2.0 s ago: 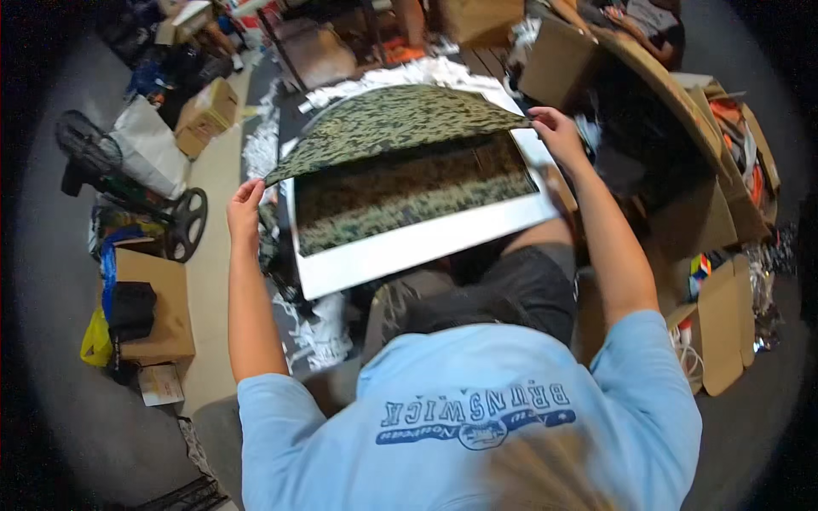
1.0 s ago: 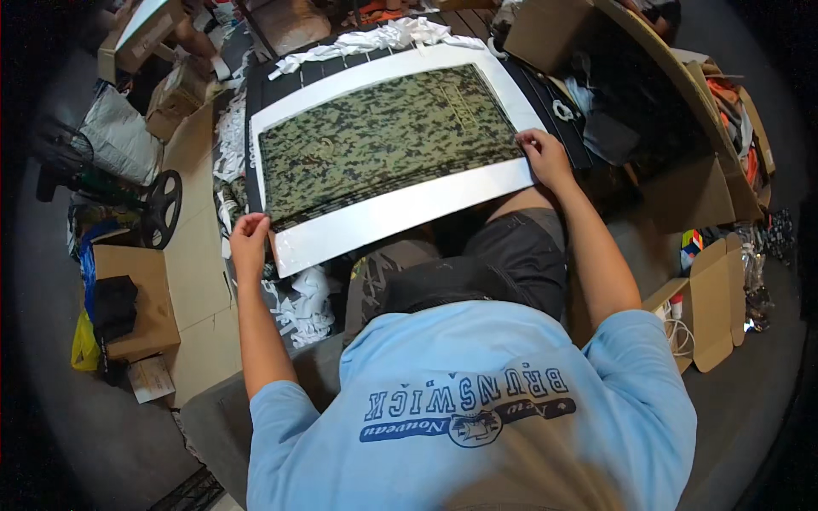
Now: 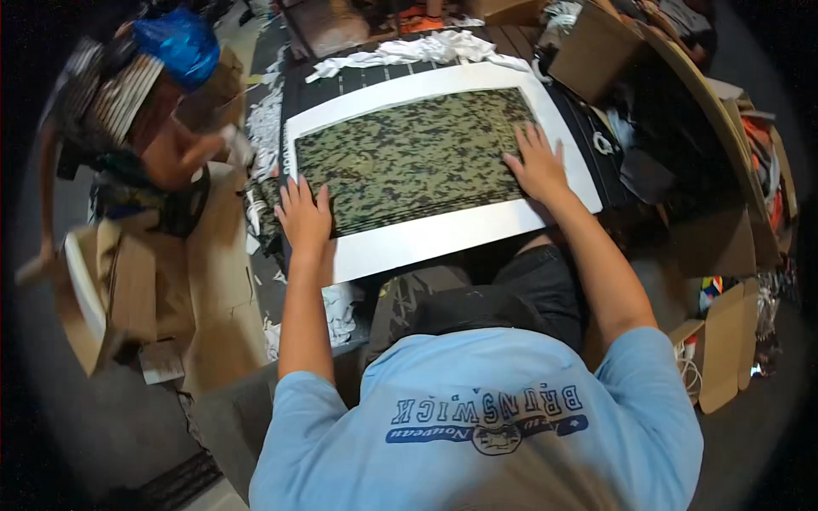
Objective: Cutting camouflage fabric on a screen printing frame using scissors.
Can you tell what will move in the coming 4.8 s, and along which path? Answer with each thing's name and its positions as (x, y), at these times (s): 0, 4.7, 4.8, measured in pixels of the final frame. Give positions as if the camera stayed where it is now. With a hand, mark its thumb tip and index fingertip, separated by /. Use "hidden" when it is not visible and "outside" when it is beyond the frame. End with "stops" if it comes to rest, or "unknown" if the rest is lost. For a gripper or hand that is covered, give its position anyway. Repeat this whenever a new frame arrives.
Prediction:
right hand: (510, 155)/(522, 128) (467, 200)/(468, 197) (467, 196)/(469, 195)

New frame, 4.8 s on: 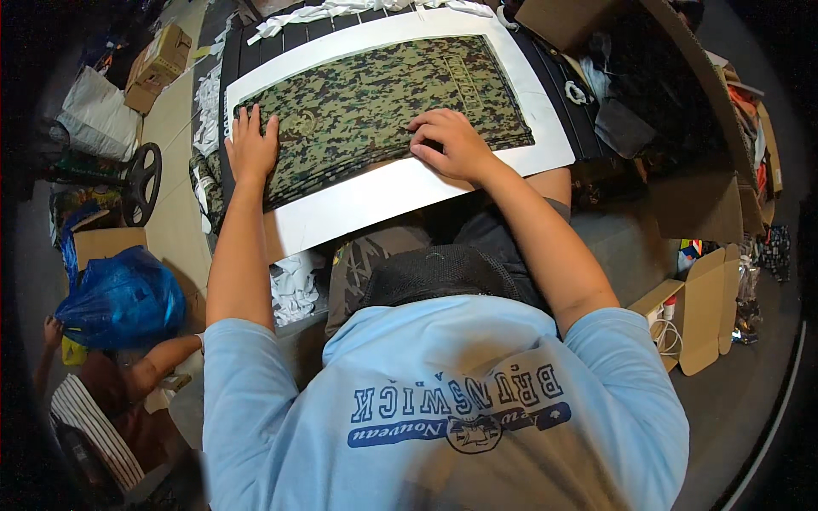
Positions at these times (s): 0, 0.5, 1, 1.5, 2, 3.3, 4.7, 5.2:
green camouflage fabric piece: hidden hidden (625, 128) (611, 121) (663, 133) (573, 276) (629, 66) outside
right hand: (417, 150)/(419, 149) (437, 132)/(433, 121) (502, 100)/(507, 77) (630, 109)/(632, 104) (600, 45)/(596, 31) (626, 384)/(624, 365) unknown

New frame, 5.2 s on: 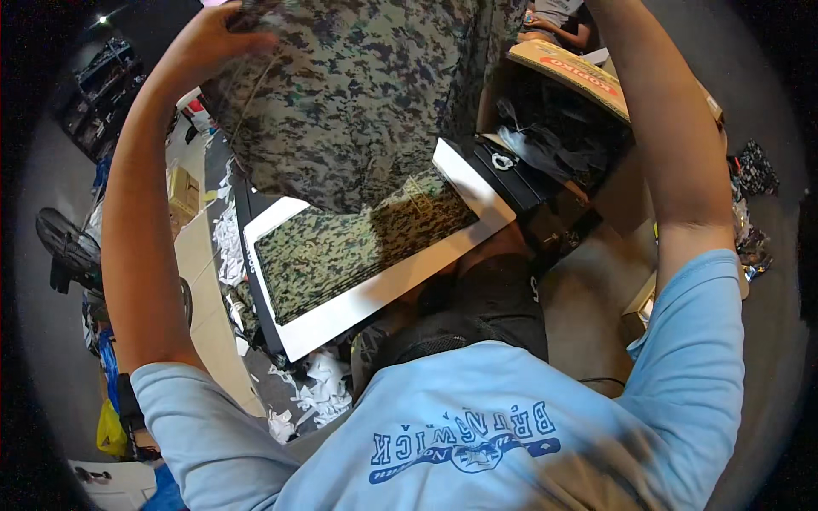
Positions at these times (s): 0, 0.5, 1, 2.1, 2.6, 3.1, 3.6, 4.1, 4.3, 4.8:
green camouflage fabric piece: (364, 96) (357, 127) (357, 143) (380, 227) (377, 254) (387, 256) (387, 244) (390, 242) (392, 240) (384, 243)
left hand: (268, 24)/(265, 23) (184, 75)/(192, 68) (188, 204)/(181, 190) (299, 305)/(302, 295) (236, 350)/(234, 341) (252, 318)/(251, 309) (292, 283)/(289, 279) (298, 307)/(290, 296) (292, 306)/(287, 298) (280, 303)/(282, 304)
right hand: outside outside (547, 97)/(534, 74) (499, 230)/(482, 223) (538, 235)/(531, 228) (512, 198)/(508, 189) (489, 193)/(492, 184) (503, 231)/(504, 213) (510, 237)/(509, 221) (512, 226)/(511, 221)

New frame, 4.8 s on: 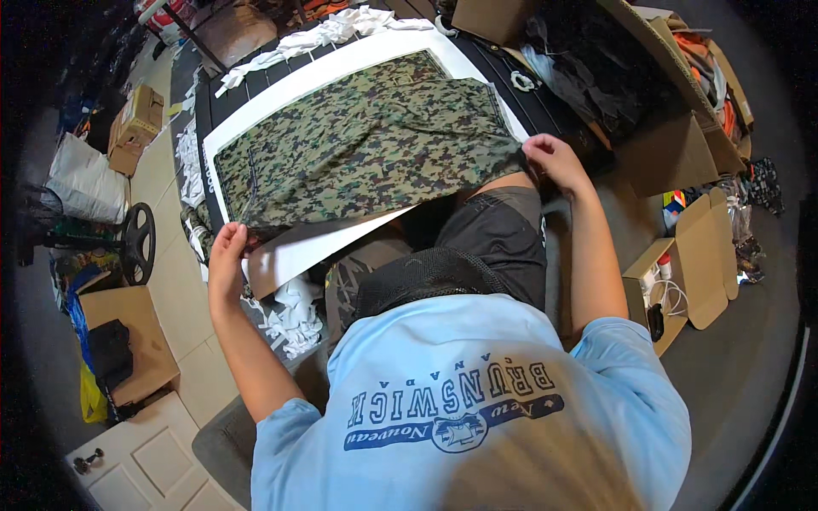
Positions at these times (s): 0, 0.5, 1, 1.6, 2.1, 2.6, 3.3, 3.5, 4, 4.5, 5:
green camouflage fabric piece: (373, 153) (385, 152) (326, 54) (304, 56) (321, 134) (332, 136) (313, 99) (302, 61) (332, 111) (338, 131) (341, 131)
left hand: (242, 228)/(244, 229) (250, 242)/(253, 245) (115, 108)/(127, 106) (138, 176)/(145, 171) (236, 230)/(236, 231) (230, 242)/(234, 243) (162, 163)/(167, 160) (130, 131)/(135, 129) (209, 206)/(209, 200) (228, 231)/(226, 223) (229, 239)/(227, 233)
right hand: (527, 153)/(525, 147) (532, 144)/(529, 126) outside (491, 6)/outside (486, 103)/(479, 96) (490, 118)/(484, 109) (460, 8)/outside outside (470, 81)/(466, 73) (475, 116)/(473, 106) (486, 125)/(483, 117)

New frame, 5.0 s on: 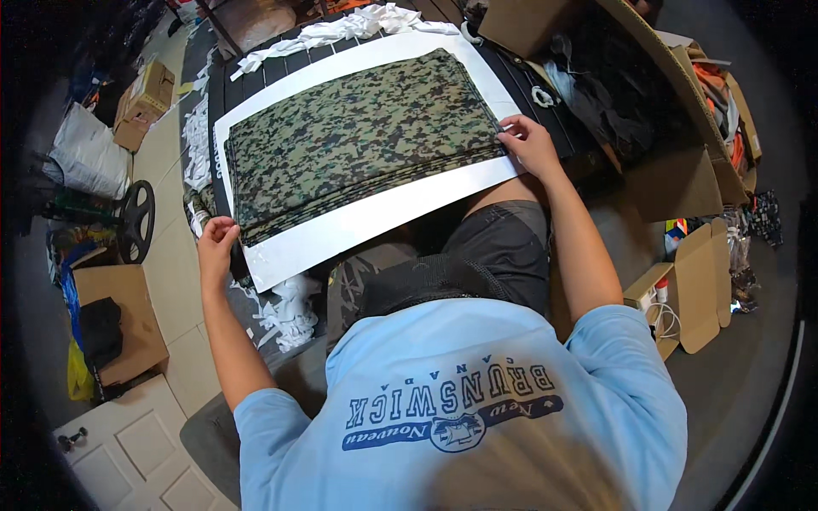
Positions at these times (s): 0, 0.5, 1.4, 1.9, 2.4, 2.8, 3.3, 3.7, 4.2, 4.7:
green camouflage fabric piece: hidden hidden hidden hidden hidden hidden (505, 37) (352, 155) (341, 211) (371, 183)
crumpled fabric piece with pale blue-grey reverse: hidden hidden (560, 89) (563, 85) (498, 51) (508, 66) (522, 60) stops
right hand: (503, 138)/(501, 129) (483, 121)/(484, 98) (617, 55)/(628, 50) (585, 76)/(591, 76) (524, 76)/(527, 79) (552, 77)/(554, 74) (510, 31)/(515, 23) (364, 147)/(384, 131) (439, 157)/(440, 131) (423, 154)/(414, 156)

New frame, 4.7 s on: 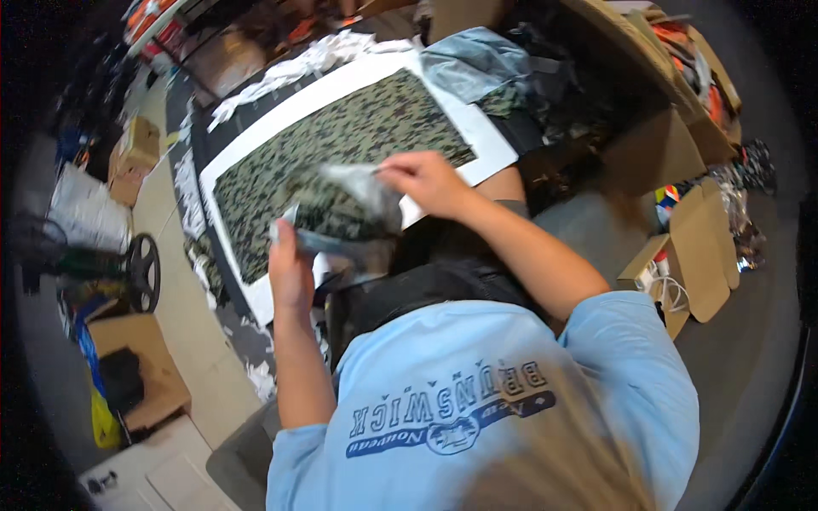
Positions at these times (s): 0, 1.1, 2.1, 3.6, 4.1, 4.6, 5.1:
green camouflage fabric piece: (343, 215) (357, 267) (348, 240) (245, 76) (290, 117) (323, 163) (322, 168)
left hand: (281, 224)/(303, 218) (305, 305)/(299, 288) (302, 271)/(287, 267) (65, 136)/(69, 122) (148, 238)/(144, 222) (222, 275)/(222, 267) (217, 293)/(215, 289)
right hand: (384, 179)/(377, 183) (413, 246)/(406, 234) (417, 222)/(409, 191) outside (477, 54)/(462, 38) (468, 132)/(463, 129) (488, 133)/(482, 129)

